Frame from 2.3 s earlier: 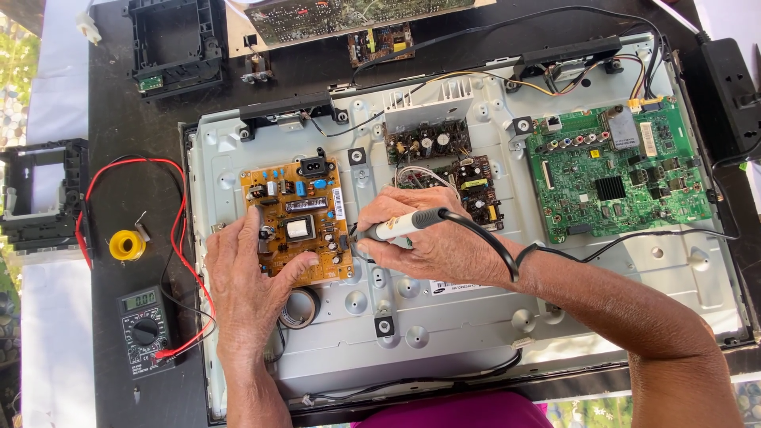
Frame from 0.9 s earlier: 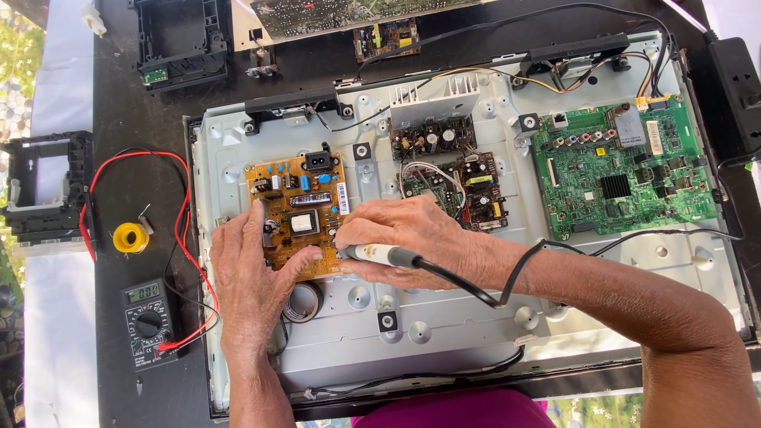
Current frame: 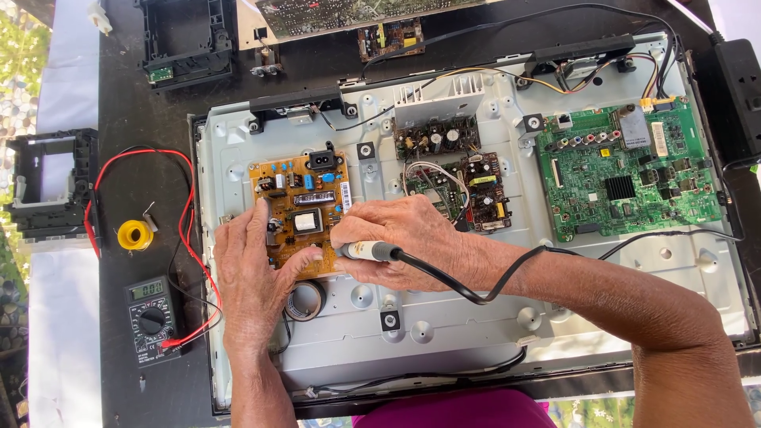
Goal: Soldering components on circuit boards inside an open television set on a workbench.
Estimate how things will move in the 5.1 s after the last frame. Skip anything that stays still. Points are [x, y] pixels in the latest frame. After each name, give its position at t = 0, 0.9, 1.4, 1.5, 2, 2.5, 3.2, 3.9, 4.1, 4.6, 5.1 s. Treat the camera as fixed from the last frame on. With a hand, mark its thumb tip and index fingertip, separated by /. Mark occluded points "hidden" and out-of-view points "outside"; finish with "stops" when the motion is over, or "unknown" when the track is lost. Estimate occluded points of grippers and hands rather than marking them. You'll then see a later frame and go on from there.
white and gray soldering iron: [365, 251] [374, 249] [379, 245] [380, 245] [386, 251] [401, 249] [412, 235] [420, 213] stops
left hand: [319, 252]/[262, 202] [321, 257]/[264, 202] [307, 270]/[249, 204] [293, 264]/[272, 274] [346, 283]/[337, 272] [340, 269]/[334, 275] [347, 278]/[343, 273] [344, 276]/[342, 269] stops
right hand: [334, 259]/[338, 241] [350, 251]/[353, 250] [348, 254]/[359, 239] [348, 252]/[360, 240] [355, 257]/[359, 245] [366, 258]/[369, 248] [374, 250]/[377, 242] [374, 231]/[378, 218] stops

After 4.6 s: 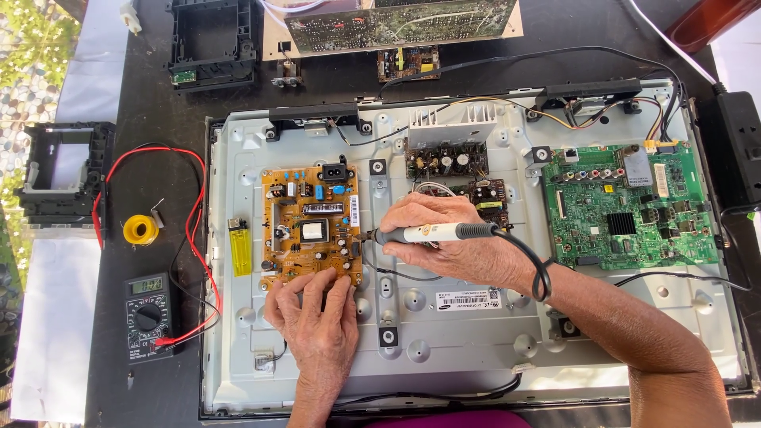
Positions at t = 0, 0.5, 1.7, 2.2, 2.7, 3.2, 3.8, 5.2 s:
left hand: [345, 283]/[347, 280] [346, 283]/[348, 280] [313, 310]/[337, 311] [346, 311]/[344, 291] [351, 306]/[357, 283] [357, 294]/[355, 299] [319, 308]/[337, 327] [357, 292]/[355, 282]

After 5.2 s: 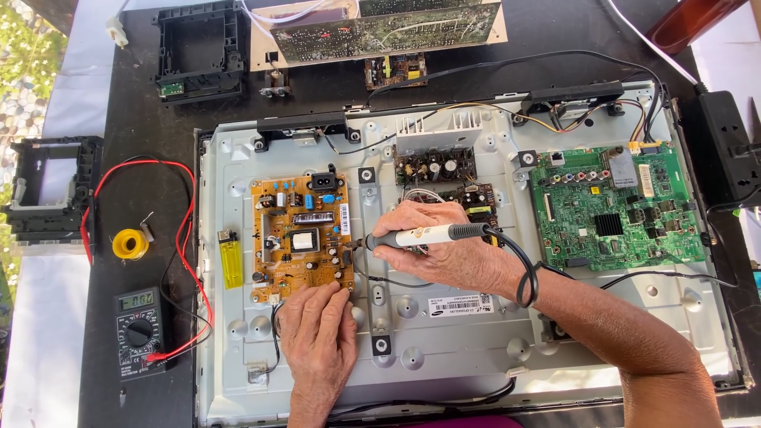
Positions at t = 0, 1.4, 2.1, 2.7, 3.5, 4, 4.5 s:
left hand: [348, 301]/[346, 290] [334, 315]/[337, 313] [345, 293]/[344, 292] [346, 292]/[345, 292] [358, 301]/[353, 287] stops

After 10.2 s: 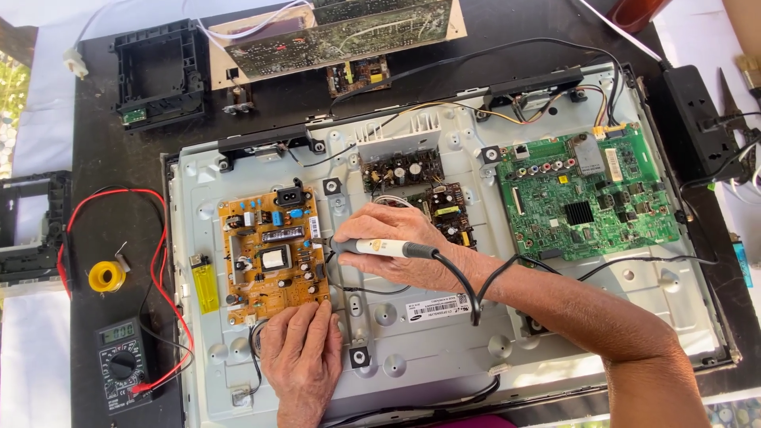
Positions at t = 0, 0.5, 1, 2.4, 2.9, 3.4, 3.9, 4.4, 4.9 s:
white and gray soldering iron: [380, 247] [384, 243] [406, 232] [405, 248] [465, 231] [495, 213] [490, 227] [517, 184] [520, 187]
left hand: [335, 315]/[328, 303] [336, 316]/[329, 303] [335, 313]/[329, 303] [337, 312]/[331, 301] [339, 311]/[331, 302] [333, 314]/[328, 301] [331, 314]/[324, 300] [344, 306]/[335, 288] [336, 292]/[335, 303]
right hand: [342, 256]/[340, 239] [342, 255]/[343, 236] [344, 245]/[353, 224] [356, 261]/[359, 241] [406, 243]/[413, 219] [430, 221]/[434, 198] [425, 237]/[437, 204] [493, 202]/[452, 188] [464, 194]/[467, 171]

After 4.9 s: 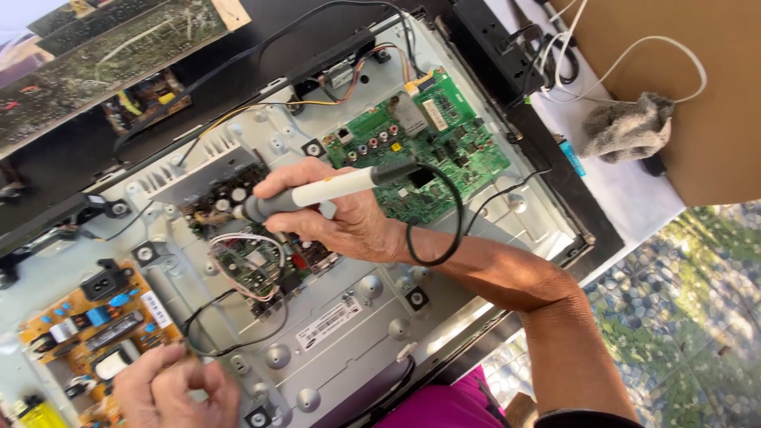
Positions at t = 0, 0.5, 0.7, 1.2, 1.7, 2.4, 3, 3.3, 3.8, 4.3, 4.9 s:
white and gray soldering iron: [331, 188] [349, 168] [341, 184] [320, 201] [319, 203] [223, 219] [198, 223] [191, 230] [181, 227] [191, 234] [195, 245]
left hand: [202, 368]/[201, 385] [217, 323]/[225, 316] [220, 320]/[225, 313] [273, 323]/[250, 291] [268, 317]/[254, 306] [269, 317]/[261, 303] [269, 319]/[263, 303] [269, 317]/[264, 303] [264, 315]/[258, 301] stops
right hand: [275, 218]/[265, 195] [280, 203]/[275, 186] [268, 230]/[267, 210] [265, 244]/[259, 234] [249, 234]/[243, 215] [189, 232]/[180, 229] [177, 230]/[171, 229] [175, 231]/[168, 235] [196, 226]/[172, 220] [219, 228]/[183, 226] [220, 225]/[186, 232]

